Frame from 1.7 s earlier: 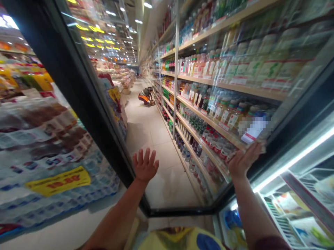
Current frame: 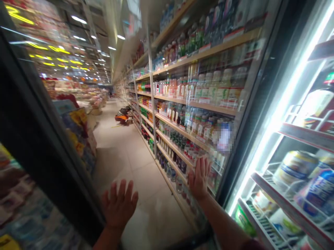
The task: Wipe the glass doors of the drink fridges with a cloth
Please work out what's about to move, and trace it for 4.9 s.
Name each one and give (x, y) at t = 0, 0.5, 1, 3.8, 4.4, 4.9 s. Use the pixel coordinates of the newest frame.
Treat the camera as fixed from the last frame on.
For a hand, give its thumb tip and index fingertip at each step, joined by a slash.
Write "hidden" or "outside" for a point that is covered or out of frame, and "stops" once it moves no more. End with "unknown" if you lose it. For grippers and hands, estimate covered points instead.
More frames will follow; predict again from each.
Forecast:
light patterned cleaning cloth: (201, 171) (215, 171) (197, 164) outside outside (207, 21)
right hand: (192, 170)/(199, 159) (208, 166)/(218, 156) (190, 164)/(197, 152) (174, 27)/(175, 23) outside/(204, 34) (192, 9)/outside

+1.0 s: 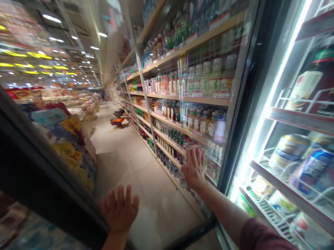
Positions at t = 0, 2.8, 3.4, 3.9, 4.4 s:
light patterned cleaning cloth: (194, 160) outside outside (185, 7) (84, 38)
right hand: (188, 160)/(193, 148) (145, 16)/(150, 11) outside/(184, 22) outside (93, 34)/outside

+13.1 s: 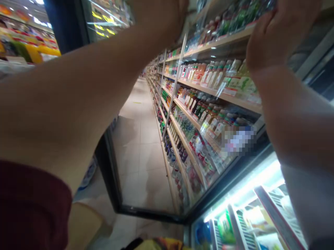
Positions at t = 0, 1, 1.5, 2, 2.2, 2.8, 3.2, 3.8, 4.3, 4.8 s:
light patterned cleaning cloth: (187, 15) (176, 6) (224, 10) (267, 13) (283, 14) (294, 24) (260, 12) outside outside outside
right hand: (267, 17)/outside (153, 40)/outside unknown

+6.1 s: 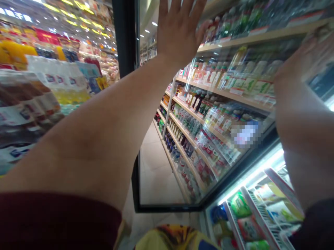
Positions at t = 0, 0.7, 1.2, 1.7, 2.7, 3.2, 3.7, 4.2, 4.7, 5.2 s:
light patterned cleaning cloth: (318, 43) (227, 28) (246, 30) (315, 35) (301, 22) (306, 32) (281, 63) (318, 67) (283, 11) outside
right hand: (314, 43)/outside (210, 47)/(213, 11) (262, 13)/outside (279, 34)/(292, 11) (275, 34)/(294, 7) (282, 42)/(300, 17) (265, 71)/(272, 47) (325, 51)/outside (254, 35)/outside (256, 17)/outside

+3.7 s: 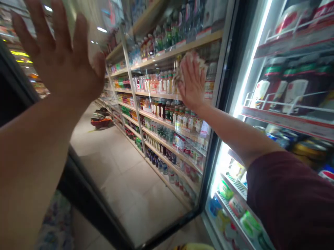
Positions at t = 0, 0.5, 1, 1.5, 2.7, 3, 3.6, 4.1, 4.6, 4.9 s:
light patterned cleaning cloth: (191, 72) (219, 68) (166, 38) (163, 22) (159, 30) (158, 31) (157, 31) (124, 48) (154, 32) (172, 36)
right hand: (182, 81)/(180, 61) (215, 58)/(219, 47) (155, 58)/(150, 30) (150, 43)/(149, 12) (138, 20)/(144, 9) (153, 43)/(150, 13) (146, 46)/(142, 16) (122, 62)/(106, 30) (144, 45)/(144, 17) (165, 56)/(161, 24)

